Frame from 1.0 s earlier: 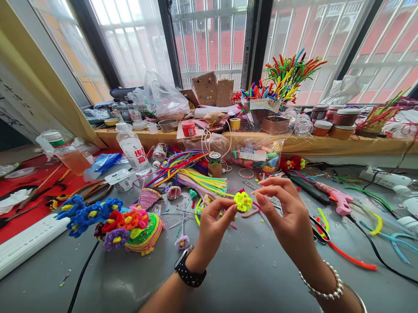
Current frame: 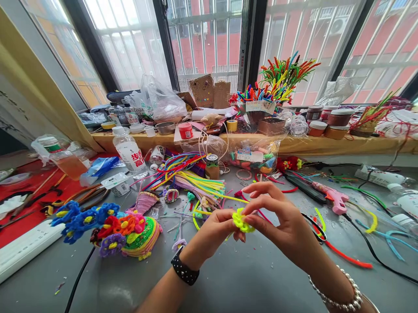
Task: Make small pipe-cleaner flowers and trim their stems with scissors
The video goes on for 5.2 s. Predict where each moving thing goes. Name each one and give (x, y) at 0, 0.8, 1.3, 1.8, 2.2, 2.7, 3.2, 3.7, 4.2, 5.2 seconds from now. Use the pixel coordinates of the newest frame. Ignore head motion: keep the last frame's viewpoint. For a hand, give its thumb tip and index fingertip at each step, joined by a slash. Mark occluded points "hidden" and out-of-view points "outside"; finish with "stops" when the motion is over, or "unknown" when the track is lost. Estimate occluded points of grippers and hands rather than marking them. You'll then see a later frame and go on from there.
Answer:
yellow pipe-cleaner flower: (242, 221) (246, 210) (244, 208) (241, 208) stops
left hand: (243, 220)/(245, 233) (238, 213)/(240, 214) (238, 212)/(241, 210) (237, 213)/(243, 212) (235, 213)/(240, 213) stops
right hand: (246, 217)/(242, 216) (270, 185)/(263, 189) (257, 212)/(249, 211) (249, 212)/(246, 215) (249, 215)/(245, 218) (249, 212)/(242, 210) (250, 212)/(246, 212) (247, 216)/(242, 214) (249, 216)/(243, 216) (250, 215)/(244, 211)

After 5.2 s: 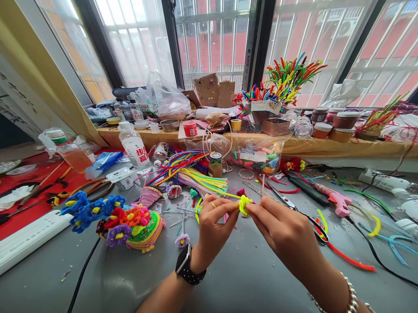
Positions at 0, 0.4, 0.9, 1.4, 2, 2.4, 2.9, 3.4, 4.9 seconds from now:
yellow pipe-cleaner flower: (244, 205) (244, 205) (244, 206) (248, 209) (247, 208) (248, 208) (245, 206) (248, 212) (226, 188)
left hand: (238, 209)/(241, 211) (239, 211)/(241, 213) (239, 209)/(242, 212) (243, 213)/(246, 215) (243, 212)/(245, 214) (242, 213)/(246, 214) (242, 210)/(242, 217) (247, 216)/(246, 224) (226, 197)/(229, 201)
right hand: (255, 211)/(248, 208) (255, 215)/(248, 207) (257, 211)/(250, 209) (261, 213)/(253, 216) (255, 215)/(253, 218) (256, 214)/(253, 217) (259, 209)/(252, 208) (260, 215)/(252, 214) (264, 203)/(265, 209)

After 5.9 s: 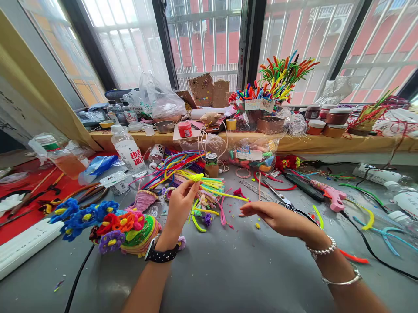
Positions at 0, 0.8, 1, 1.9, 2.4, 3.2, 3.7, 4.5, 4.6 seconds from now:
yellow pipe-cleaner flower: (197, 177) (218, 191) (224, 200) (229, 204) (231, 204) stops
small metal scissors: hidden (275, 206) (280, 200) (250, 214) (251, 216) (253, 219) stops
left hand: (201, 183)/(202, 184) (213, 194)/(219, 194) (219, 202)/(226, 199) (221, 203)/(229, 202) (223, 202)/(230, 202) (227, 205)/(233, 206) stops
right hand: (260, 217)/(240, 213) (283, 210)/(281, 209) (281, 197)/(280, 198) (252, 225)/(258, 217) (254, 225)/(265, 222) (261, 223)/(270, 228) (261, 222)/(270, 231) (261, 227)/(269, 232) (262, 230)/(269, 231)

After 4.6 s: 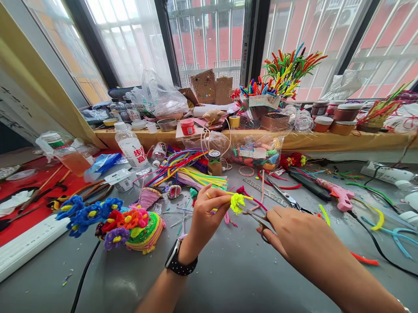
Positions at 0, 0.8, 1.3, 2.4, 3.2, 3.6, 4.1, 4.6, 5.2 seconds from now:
yellow pipe-cleaner flower: (237, 203) (238, 204) (237, 199) (240, 199) (241, 201) (240, 203) (237, 199) (232, 197) (238, 200)
small metal scissors: (259, 220) (261, 222) (264, 217) (262, 217) (262, 217) (263, 221) (263, 217) (259, 204) (262, 210)
left hand: (231, 202)/(236, 205) (232, 203)/(238, 205) (235, 207)/(239, 204) (233, 203)/(233, 195) (235, 205)/(238, 201) (234, 205)/(239, 208) (232, 203)/(236, 205) (232, 202)/(238, 207) (237, 205)/(241, 208)
right hand: (268, 228)/(275, 231) (273, 227)/(278, 234) (276, 221)/(280, 233) (270, 226)/(276, 229) (268, 229)/(274, 229) (270, 228)/(278, 233) (272, 221)/(276, 231) (265, 203)/(273, 211) (267, 217)/(271, 209)

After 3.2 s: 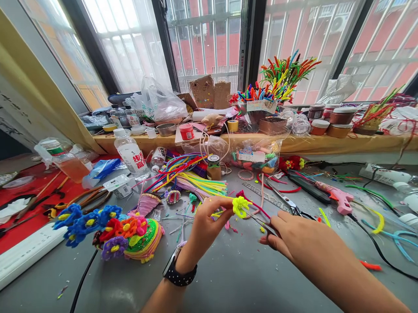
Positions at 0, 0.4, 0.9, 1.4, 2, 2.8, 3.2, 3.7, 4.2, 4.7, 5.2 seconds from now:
yellow pipe-cleaner flower: (240, 207) (239, 209) (236, 205) (231, 203) (238, 206) (240, 207) (236, 203) (235, 204) (236, 207) (234, 204) (233, 204)
small metal scissors: (263, 223) (263, 227) (264, 223) (259, 210) (262, 216) (258, 219) (256, 218) (254, 223) (254, 225) (252, 221) (252, 219)
right hand: (268, 236)/(275, 235) (271, 234)/(279, 240) (272, 227)/(277, 238) (265, 209)/(273, 217) (267, 223)/(271, 215) (259, 225)/(268, 224) (259, 228)/(267, 226) (256, 230)/(266, 232) (259, 230)/(267, 235) (261, 226)/(264, 232) (256, 221)/(266, 230)

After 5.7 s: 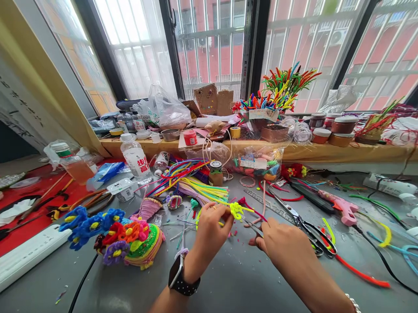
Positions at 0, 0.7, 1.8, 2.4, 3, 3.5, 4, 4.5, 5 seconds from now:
small metal scissors: (254, 228) (256, 231) (254, 226) (255, 222) (255, 219) (256, 218) (257, 219) (262, 219) (259, 224)
right hand: (254, 230)/(268, 236) (257, 240)/(268, 239) (258, 228)/(267, 237) (256, 230)/(263, 228) (258, 217)/(260, 220) (262, 216)/(263, 224) (256, 220)/(263, 221) (260, 224)/(270, 219) (257, 232)/(267, 226)

